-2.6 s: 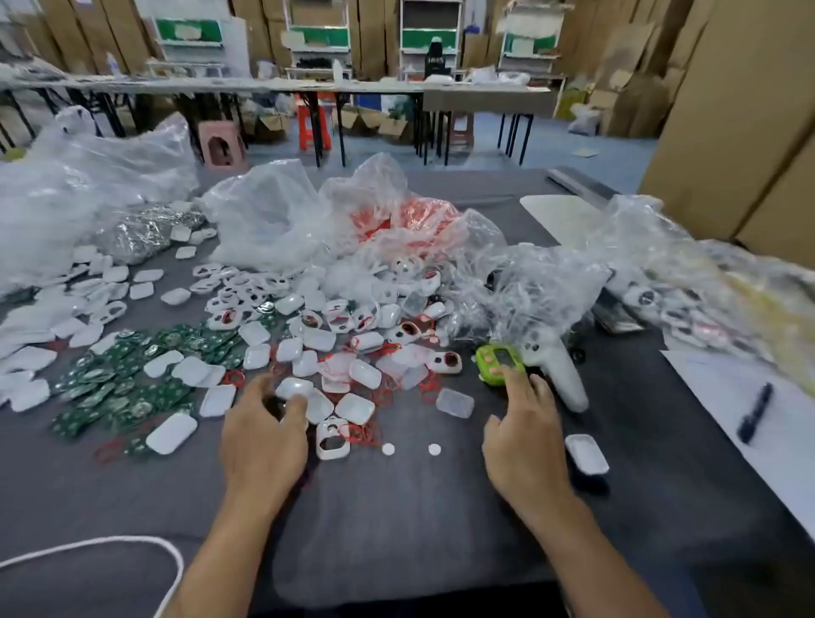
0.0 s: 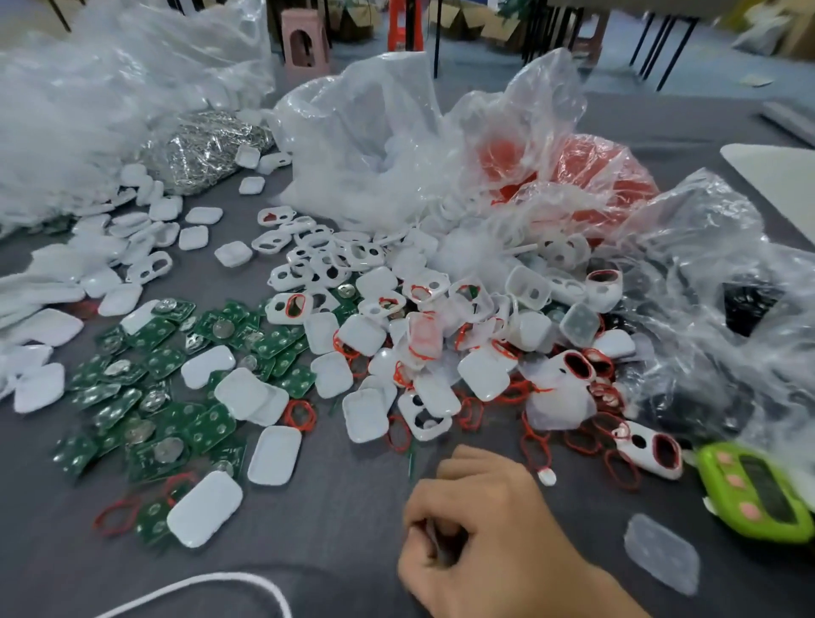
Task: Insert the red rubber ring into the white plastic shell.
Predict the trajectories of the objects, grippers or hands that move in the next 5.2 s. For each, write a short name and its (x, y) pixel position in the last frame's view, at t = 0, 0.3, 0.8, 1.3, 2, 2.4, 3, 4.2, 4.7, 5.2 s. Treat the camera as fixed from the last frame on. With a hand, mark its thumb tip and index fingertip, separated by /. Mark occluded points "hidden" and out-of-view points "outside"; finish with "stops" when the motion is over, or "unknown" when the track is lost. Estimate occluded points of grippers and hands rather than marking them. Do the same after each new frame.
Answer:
white plastic shell: hidden hidden hidden hidden hidden (416, 326) (456, 436) hidden (441, 470) (505, 379)
red rubber ring: hidden hidden hidden hidden hidden (463, 423) (511, 376) hidden hidden (489, 442)

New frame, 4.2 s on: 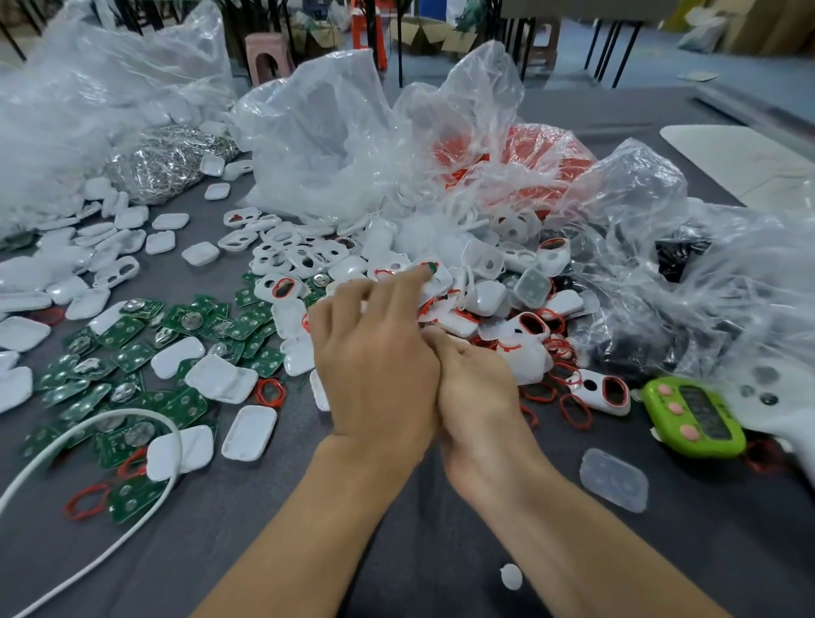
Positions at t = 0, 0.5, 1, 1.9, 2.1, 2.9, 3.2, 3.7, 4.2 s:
white plastic shell: hidden (407, 427) (460, 335) (434, 432) (442, 443) (449, 389) (468, 316) (429, 319) (428, 319)
red rubber ring: hidden hidden (445, 389) (445, 389) (445, 389) (445, 389) (445, 389) (445, 389) (468, 326)
left hand: (401, 316)/(416, 274) (370, 300)/(345, 227) (354, 344)/(385, 337) (383, 321)/(410, 286) (389, 307)/(399, 265) (407, 323)/(435, 316) (451, 312)/(465, 293) (424, 299)/(433, 287) (423, 300)/(430, 288)
right hand: (411, 328)/(386, 345) (399, 415)/(384, 396) (449, 332)/(446, 331) (415, 400)/(423, 404) (429, 408)/(428, 417) (446, 400)/(427, 384) (453, 332)/(459, 305) (494, 330)/(485, 334) (470, 336)/(462, 341)

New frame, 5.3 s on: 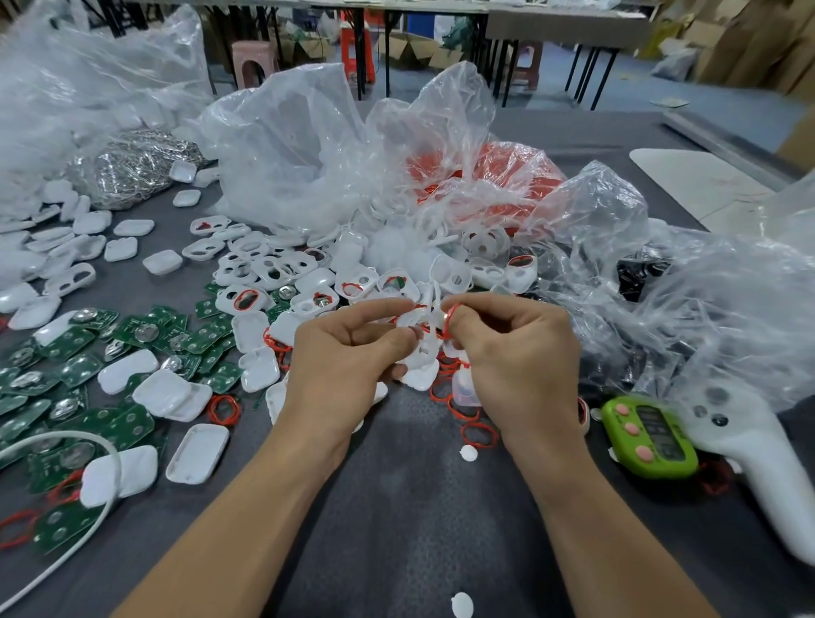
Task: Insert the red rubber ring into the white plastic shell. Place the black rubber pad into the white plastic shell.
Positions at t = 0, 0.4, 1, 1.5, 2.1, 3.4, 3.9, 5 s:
white plastic shell: (414, 335) (426, 344) (425, 341) (420, 337) (421, 341) (412, 347) (415, 344) (386, 342)
red rubber ring: (450, 321) (435, 332) (430, 331) (423, 329) (421, 337) (410, 342) (416, 327) hidden
left hand: (414, 334)/(417, 306) (437, 360)/(439, 320) (425, 347)/(426, 309) (422, 350)/(424, 315) (430, 368)/(427, 325) (415, 360)/(411, 318) (395, 331)/(419, 313) (393, 325)/(405, 319)
right hand: (453, 307)/(439, 306) (440, 326)/(442, 325) (438, 322)/(446, 335) (434, 325)/(434, 338) (421, 333)/(438, 327) (414, 343)/(405, 335) (429, 333)/(410, 330) (517, 302)/(500, 298)

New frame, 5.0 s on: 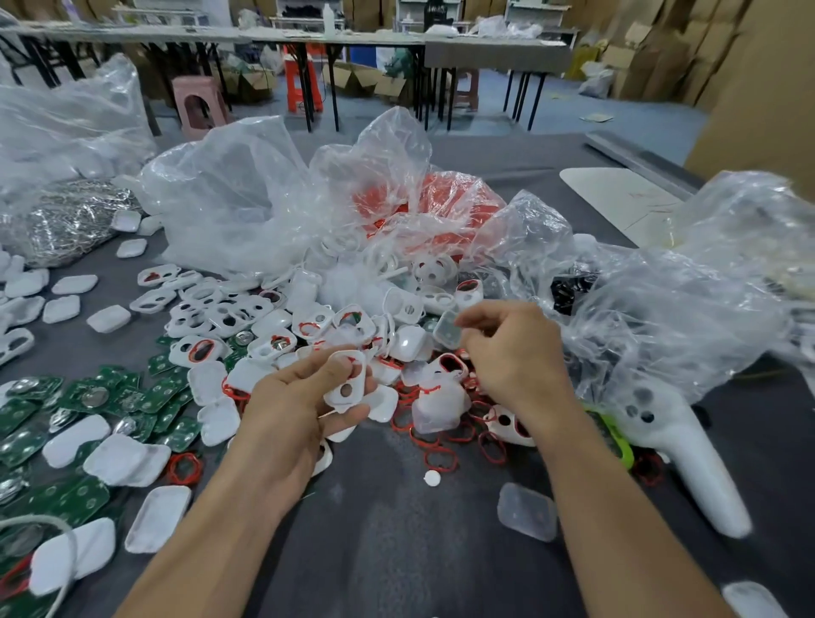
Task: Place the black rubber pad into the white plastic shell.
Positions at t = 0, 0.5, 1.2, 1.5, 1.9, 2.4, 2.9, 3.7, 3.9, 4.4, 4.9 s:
white plastic shell: (345, 380) (382, 378) (384, 383) (386, 392) (387, 388) (388, 387) (381, 384) (381, 391) (389, 388) stops
black rubber pad: hidden hidden hidden hidden (467, 303) (401, 373) (388, 374) (385, 388) (391, 384) (381, 377) (385, 378)
left hand: (350, 363)/(361, 356) (370, 378)/(392, 355) (375, 388)/(397, 354) (381, 393)/(405, 361) (384, 390)/(409, 355) (393, 402)/(410, 352) (393, 398)/(403, 345) (370, 402)/(397, 346) (383, 418)/(406, 352) (381, 392)/(399, 355) (380, 392)/(403, 351)
right hand: (465, 328)/(449, 326) (574, 268)/(553, 265) (541, 311)/(531, 301) (561, 325)/(544, 336) (476, 313)/(475, 298) (412, 374)/(408, 359) (406, 375)/(399, 364) (403, 379)/(393, 367) (406, 373)/(401, 361) (396, 376)/(389, 368) (391, 381)/(394, 374)

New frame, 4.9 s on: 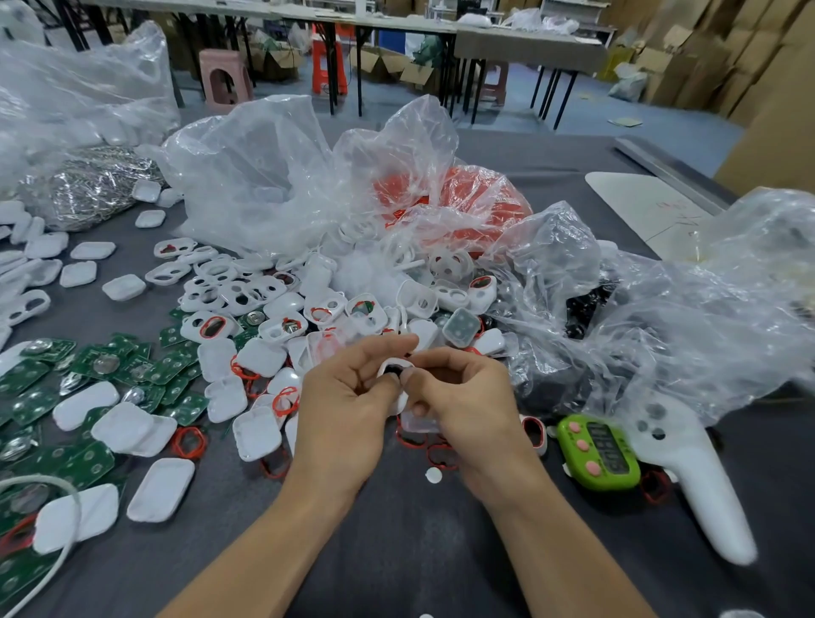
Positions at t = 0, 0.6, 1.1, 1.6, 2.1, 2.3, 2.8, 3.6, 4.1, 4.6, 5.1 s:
white plastic shell: (395, 381) (396, 390) (397, 388) (407, 386) (418, 388) (408, 384) (389, 370) (406, 377) stops
black rubber pad: (393, 371) hidden hidden hidden (413, 373) (406, 370) (386, 360) (403, 367) stops
small white round button: (433, 475) (433, 475) (433, 475) (433, 475) (433, 475) (433, 475) (424, 443) (410, 391) stops
left hand: (388, 385)/(415, 346) (401, 370)/(402, 351) (397, 365)/(403, 348) (404, 368)/(428, 356) (408, 371)/(435, 346) (401, 368)/(423, 343) (380, 359)/(404, 337) (399, 381)/(415, 342) (396, 382)/(414, 345) (410, 387)/(428, 347) (407, 378)/(427, 341)
right hand: (399, 374)/(403, 368) (397, 373)/(410, 375) (402, 374)/(399, 372) (414, 370)/(405, 363) (416, 369)/(429, 332) (421, 355)/(430, 352) (428, 479)/(423, 472) (414, 379)/(408, 382) (401, 385)/(424, 382) (402, 394)/(392, 379) (416, 374)/(393, 371)

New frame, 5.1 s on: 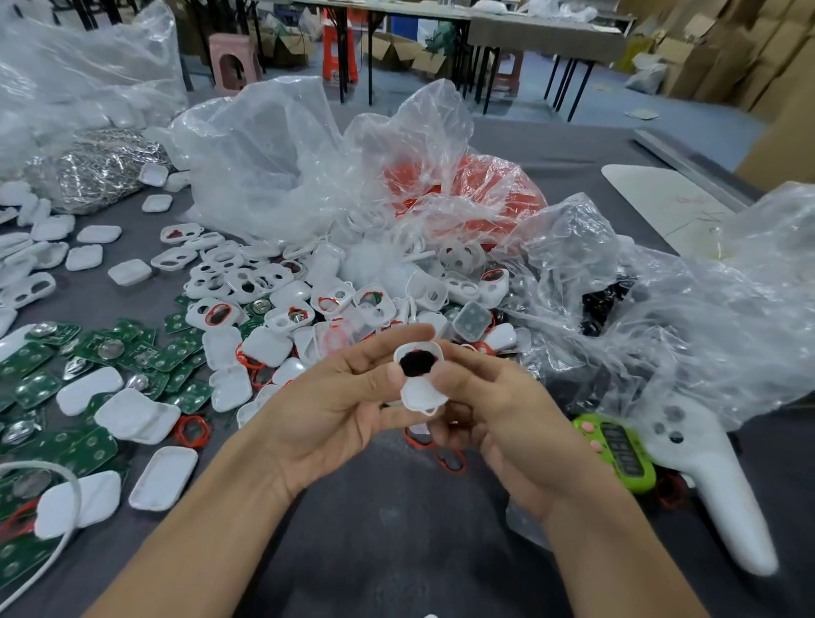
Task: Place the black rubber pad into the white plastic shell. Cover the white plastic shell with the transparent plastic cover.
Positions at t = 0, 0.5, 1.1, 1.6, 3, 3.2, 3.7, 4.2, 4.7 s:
white plastic shell: (420, 376) (421, 378) (418, 369) (369, 328) (363, 329) (375, 339) (384, 348) (387, 348) (397, 364)
black rubber pad: (418, 363) (417, 365) (414, 360) (364, 318) (358, 319) (370, 329) (379, 338) (380, 337) (392, 349)
small white round button: (422, 389) hidden hidden (372, 338) (368, 340) (378, 351) (386, 359) hidden hidden
transparent plastic cover: hidden hidden hidden hidden (435, 386) (454, 353) (427, 339) (416, 341) (398, 354)
left hand: (417, 372)/(438, 334) (419, 382)/(438, 337) (421, 378)/(435, 334) (357, 324)/(375, 289) (349, 327)/(368, 290) (360, 334)/(382, 300) (376, 341)/(396, 312) (377, 341)/(399, 314) (389, 342)/(417, 321)
right hand: (426, 368)/(402, 364) (419, 381)/(410, 356) (418, 370)/(405, 349) (459, 327)/(438, 315) (437, 386)/(445, 383) (453, 362)/(461, 351) (431, 334)/(435, 304) (419, 320)/(420, 313) (391, 344)/(400, 330)

